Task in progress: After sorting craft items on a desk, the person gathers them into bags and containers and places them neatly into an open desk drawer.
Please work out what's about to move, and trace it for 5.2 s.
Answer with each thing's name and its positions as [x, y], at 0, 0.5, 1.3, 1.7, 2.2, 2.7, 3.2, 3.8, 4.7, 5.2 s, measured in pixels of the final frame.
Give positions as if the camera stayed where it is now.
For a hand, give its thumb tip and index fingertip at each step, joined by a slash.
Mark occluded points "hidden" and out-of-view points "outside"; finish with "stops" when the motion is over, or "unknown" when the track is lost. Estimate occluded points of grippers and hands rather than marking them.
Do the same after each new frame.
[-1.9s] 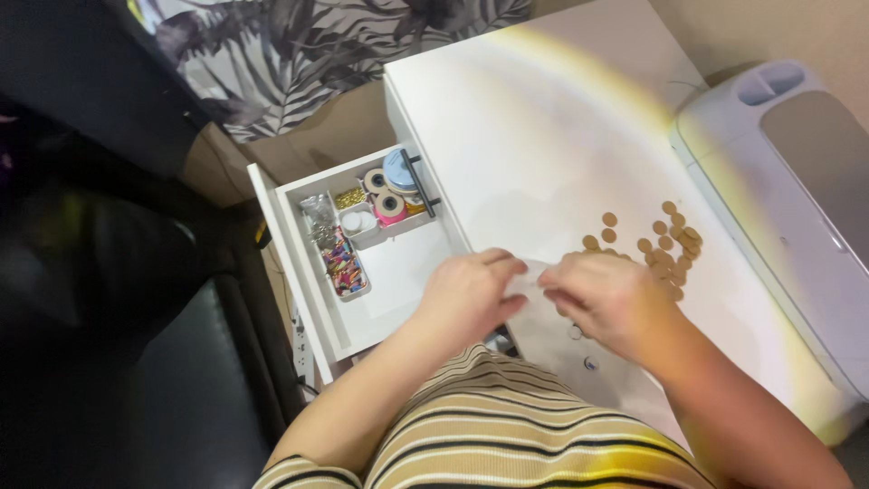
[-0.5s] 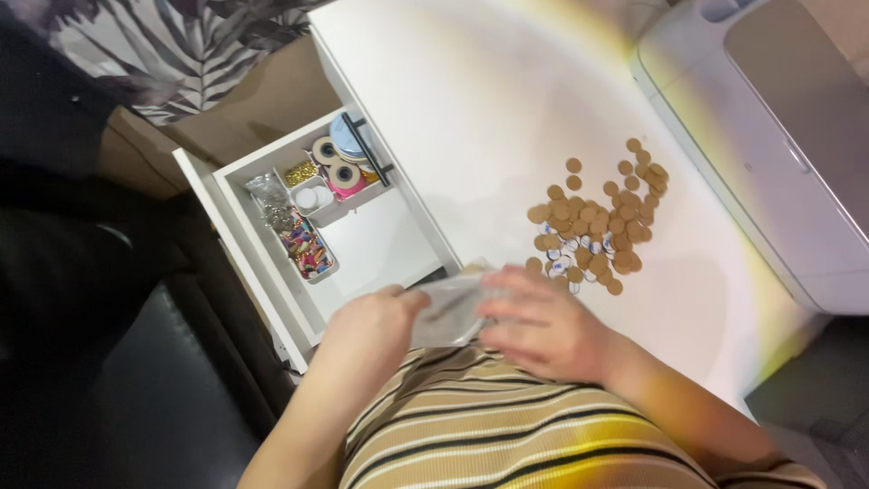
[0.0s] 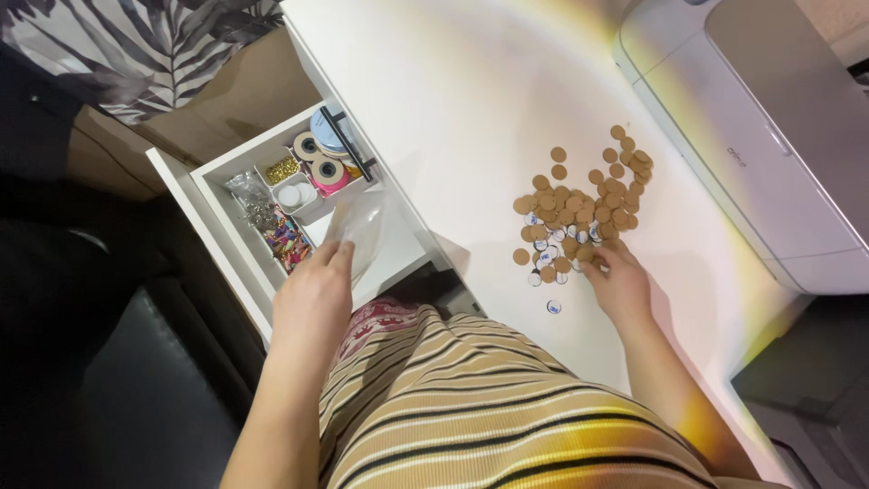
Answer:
clear plastic zip bag: [353, 231] [355, 234] [362, 236] [366, 240] [400, 258] [403, 276] [405, 258] [371, 305] [405, 285] [422, 285]
small stack of brown discs: hidden hidden [599, 257] [584, 251] [546, 245] [389, 270] [393, 256] [362, 302] [396, 281] hidden
left hand: [333, 269]/[347, 248] [353, 269]/[336, 229] [364, 277]/[345, 231] [364, 282]/[346, 234] [389, 305]/[379, 248] [388, 321]/[378, 264] [393, 304]/[384, 250] [372, 346]/[351, 300] [392, 323]/[386, 281] [410, 321]/[403, 273]
right hand: [577, 262]/[591, 249] [600, 288]/[611, 268] [584, 274]/[594, 253] [580, 269]/[585, 240] [544, 257]/[540, 235] [524, 235]/[518, 218] [586, 241]/[599, 233] [614, 142]/[622, 133] [591, 224]/[600, 210] [533, 254]/[537, 237]

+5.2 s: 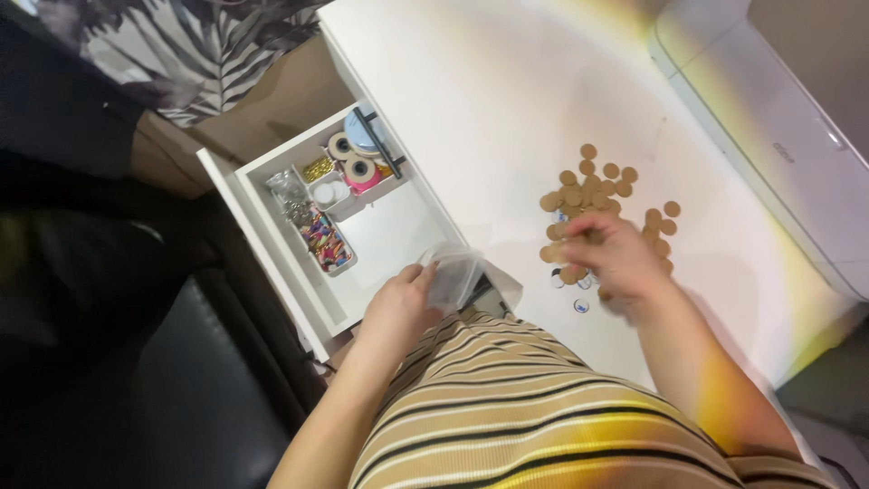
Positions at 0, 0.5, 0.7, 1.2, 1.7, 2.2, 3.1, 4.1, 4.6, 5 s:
clear plastic zip bag: [449, 280] [452, 288] [446, 287] [447, 292] [445, 294] [459, 291] [443, 290] [445, 291] [455, 292] [462, 299]
handful of brown discs: hidden hidden hidden hidden hidden hidden [619, 286] [622, 232] [613, 243] [489, 321]
left hand: [437, 315]/[432, 268] [441, 328]/[434, 275] [436, 326]/[427, 277] [435, 330]/[426, 280] [434, 333]/[425, 285] [448, 329]/[439, 279] [432, 331]/[421, 282] [436, 334]/[426, 286] [443, 334]/[435, 287] [463, 337]/[455, 286]
right hand: [561, 252]/[566, 235] [488, 268]/[479, 238] [601, 235]/[615, 215] [608, 257]/[620, 231] [616, 253]/[624, 243] [539, 265]/[547, 249] [598, 301]/[635, 269] [611, 239]/[630, 241] [608, 243]/[610, 227] [479, 301]/[462, 289]

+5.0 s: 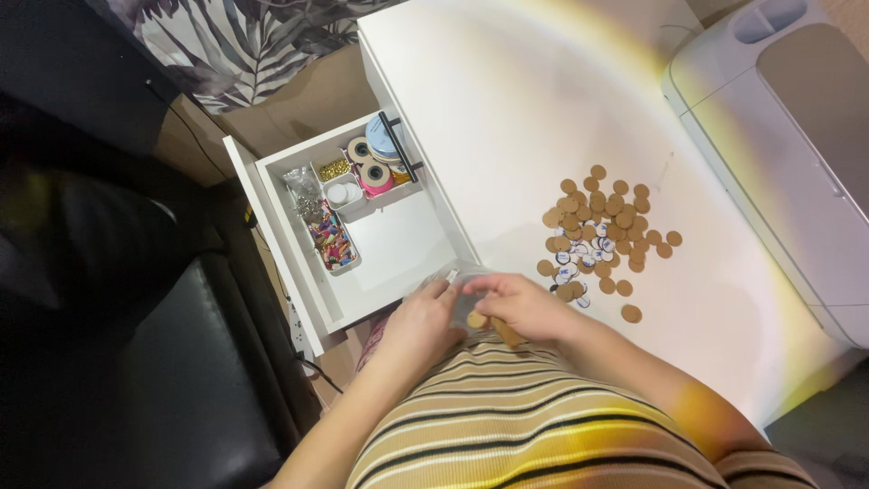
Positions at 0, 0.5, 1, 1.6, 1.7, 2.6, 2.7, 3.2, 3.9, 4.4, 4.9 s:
left hand: [462, 336]/[459, 285] [460, 340]/[457, 292] [441, 326]/[436, 282] [438, 328]/[430, 281] [439, 327]/[431, 280] [441, 330]/[433, 284] [443, 330]/[435, 284] [439, 331]/[431, 285] [449, 339]/[446, 288] [444, 334]/[438, 284] [441, 333]/[437, 283]
right hand: [481, 302]/[465, 290] [498, 293]/[486, 282] [622, 314]/[631, 312] [612, 301]/[622, 289] [608, 297]/[624, 282] [600, 297]/[619, 276] [603, 297]/[615, 282] [593, 308]/[600, 297] [546, 279]/[549, 264] [574, 297]/[576, 291] [563, 307]/[569, 299]

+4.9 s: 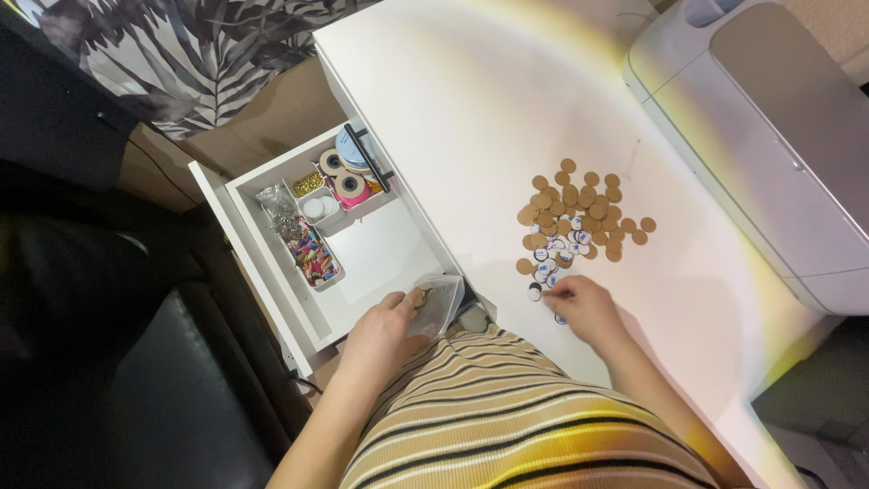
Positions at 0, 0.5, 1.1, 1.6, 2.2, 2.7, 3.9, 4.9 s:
right hand: [546, 302]/[550, 294] [581, 269]/[597, 258] [579, 268]/[571, 253] [576, 271]/[577, 259] [637, 260]/[631, 264] [566, 262]/[573, 252] [546, 278]/[542, 268] [532, 282]/[535, 278]

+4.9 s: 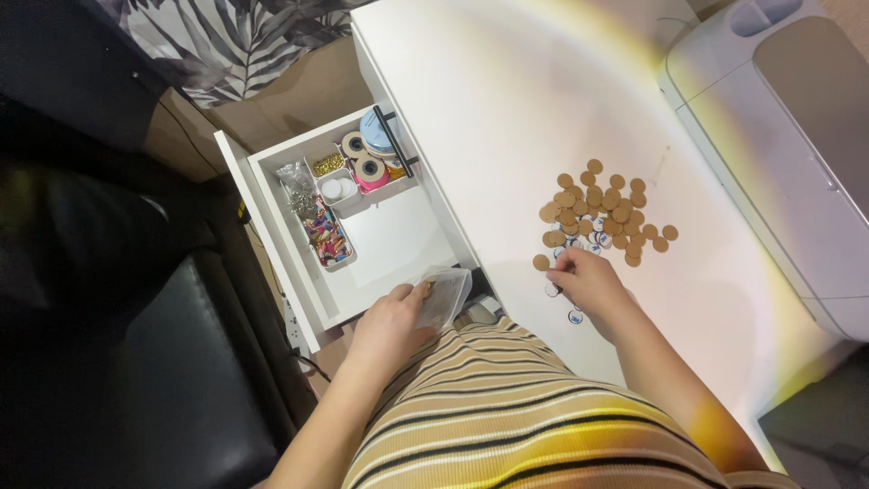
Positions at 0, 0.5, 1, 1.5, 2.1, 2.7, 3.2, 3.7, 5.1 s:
clear plastic zip bag: [444, 297] [443, 298] [430, 296] [398, 322] [366, 320] [337, 341] [362, 327] [418, 303] [412, 276]
left hand: [430, 336]/[423, 287] [431, 340]/[422, 287] [421, 339]/[412, 284] [396, 361]/[387, 305] [365, 378]/[366, 321] [326, 381]/[325, 324] [357, 365]/[349, 310] [412, 343]/[405, 293] [411, 310]/[400, 268]
right hand: [551, 280]/[553, 277] [544, 272]/[542, 248] [543, 274]/[542, 254] [405, 325]/[407, 318] [337, 360]/[344, 352] [538, 329]/[588, 323] [557, 263]/[593, 252] [667, 242]/[685, 223] [632, 269]/[643, 271]

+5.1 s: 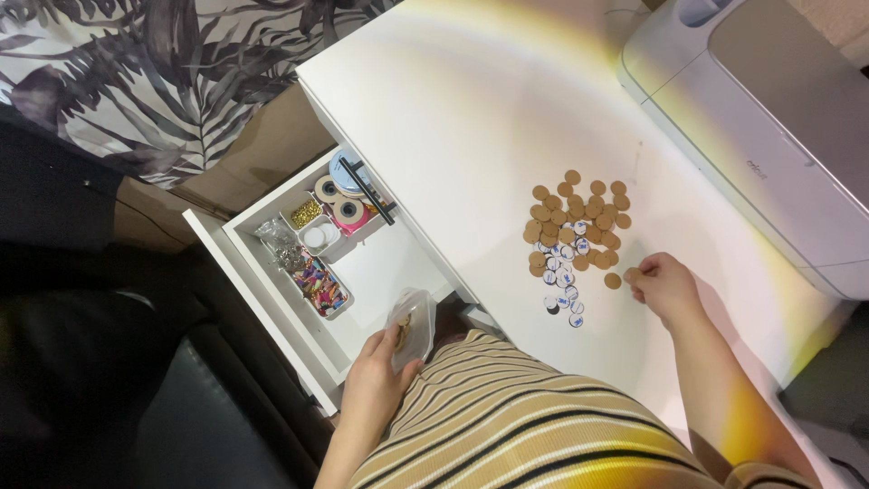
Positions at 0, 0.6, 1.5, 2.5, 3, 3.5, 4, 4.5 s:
bunch of brown discs: [638, 274] [611, 273] [593, 268] [625, 268] [587, 263] [426, 341] hidden hidden
few brown discs: hidden hidden hidden hidden hidden [609, 251] [620, 230] [602, 237]
left hand: [418, 365]/[398, 323] [420, 362]/[404, 322] [421, 370]/[399, 332] [421, 370]/[399, 333] [426, 362]/[401, 325] [445, 369]/[417, 323] [423, 372]/[395, 331] [422, 370]/[395, 330]
right hand: [628, 274]/[639, 273] [601, 277]/[607, 255] [584, 275]/[596, 272] [608, 268]/[634, 251] [576, 269]/[586, 261] [429, 358]/[414, 331] [612, 231]/[622, 221] [594, 242]/[601, 223]

